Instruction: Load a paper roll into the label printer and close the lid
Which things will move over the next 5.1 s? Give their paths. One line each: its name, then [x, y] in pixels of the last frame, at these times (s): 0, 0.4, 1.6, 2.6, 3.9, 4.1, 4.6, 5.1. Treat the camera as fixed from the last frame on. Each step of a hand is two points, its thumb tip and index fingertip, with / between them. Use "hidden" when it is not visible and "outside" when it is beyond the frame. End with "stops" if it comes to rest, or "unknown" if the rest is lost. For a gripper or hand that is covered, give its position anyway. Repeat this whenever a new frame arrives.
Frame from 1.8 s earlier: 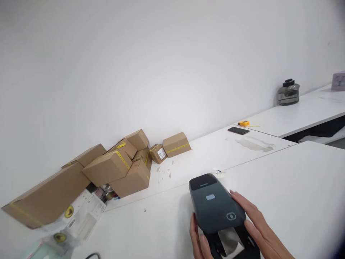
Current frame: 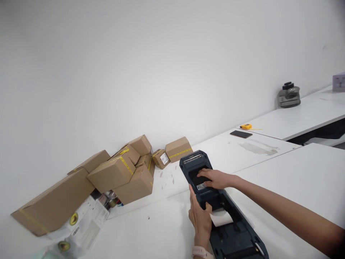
dark teal label printer with hinged lid: [218, 209] [220, 209] [216, 202] [219, 212] [218, 214] [218, 211] [215, 207] [218, 207]
small white paper roll with black core: [220, 217] [217, 212] hidden [256, 194] stops
large white label paper roll: [223, 179] [223, 179] [223, 179] [222, 184] [217, 209] stops
left hand: [205, 204]/[189, 185] [206, 203]/[188, 187] [200, 203]/[190, 189] [202, 201]/[193, 194] [202, 204]/[199, 198] [202, 203]/[199, 198] [203, 203]/[201, 198] [196, 207]/[192, 202]
right hand: [207, 183]/[197, 177] [214, 205]/[212, 209] unknown

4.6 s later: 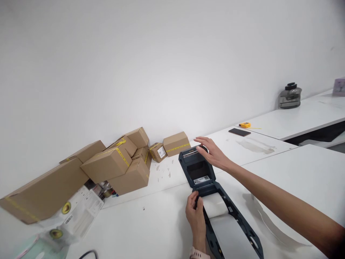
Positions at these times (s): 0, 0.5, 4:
dark teal label printer with hinged lid: [213, 201] [216, 202] [222, 208]
left hand: [201, 197]/[198, 193] [194, 200]/[189, 195] [194, 227]/[194, 214]
right hand: [199, 147]/[193, 142] [203, 155]/[197, 157] [250, 215]/[236, 194]

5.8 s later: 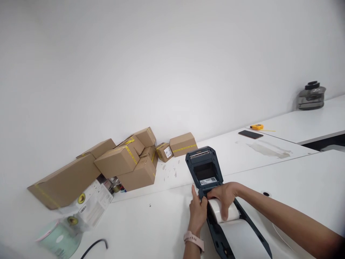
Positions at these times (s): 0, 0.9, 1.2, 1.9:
large white label paper roll: [224, 211] [243, 170] [242, 179] [241, 182]
right hand: [229, 223]/[211, 205] [247, 174]/[236, 161] [245, 184]/[233, 170] unknown

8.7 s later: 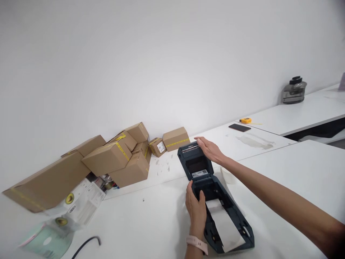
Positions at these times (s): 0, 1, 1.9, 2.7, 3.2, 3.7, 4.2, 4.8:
small white paper roll with black core: [214, 206] [206, 191] [256, 199] [246, 193] [244, 195] stops
large white label paper roll: [228, 176] [228, 176] [228, 176] [228, 176] [228, 176] [228, 176] [241, 160] [212, 197]
right hand: [198, 139]/[194, 139] [210, 196]/[205, 195] [259, 206]/[250, 199] [247, 203]/[243, 194] [239, 203]/[239, 193] [234, 176]/[232, 159] [246, 164]/[234, 150] [218, 212]/[201, 195]

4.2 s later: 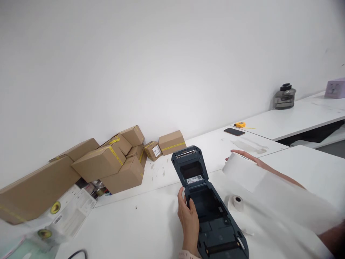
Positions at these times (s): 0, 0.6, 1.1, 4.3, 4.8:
dark teal label printer with hinged lid: [206, 204] [205, 207] [205, 205] [210, 222] [212, 220]
large white label paper roll: [235, 167] [206, 205] hidden hidden hidden
right hand: [239, 172]/[228, 156] [211, 222]/[195, 204] unknown

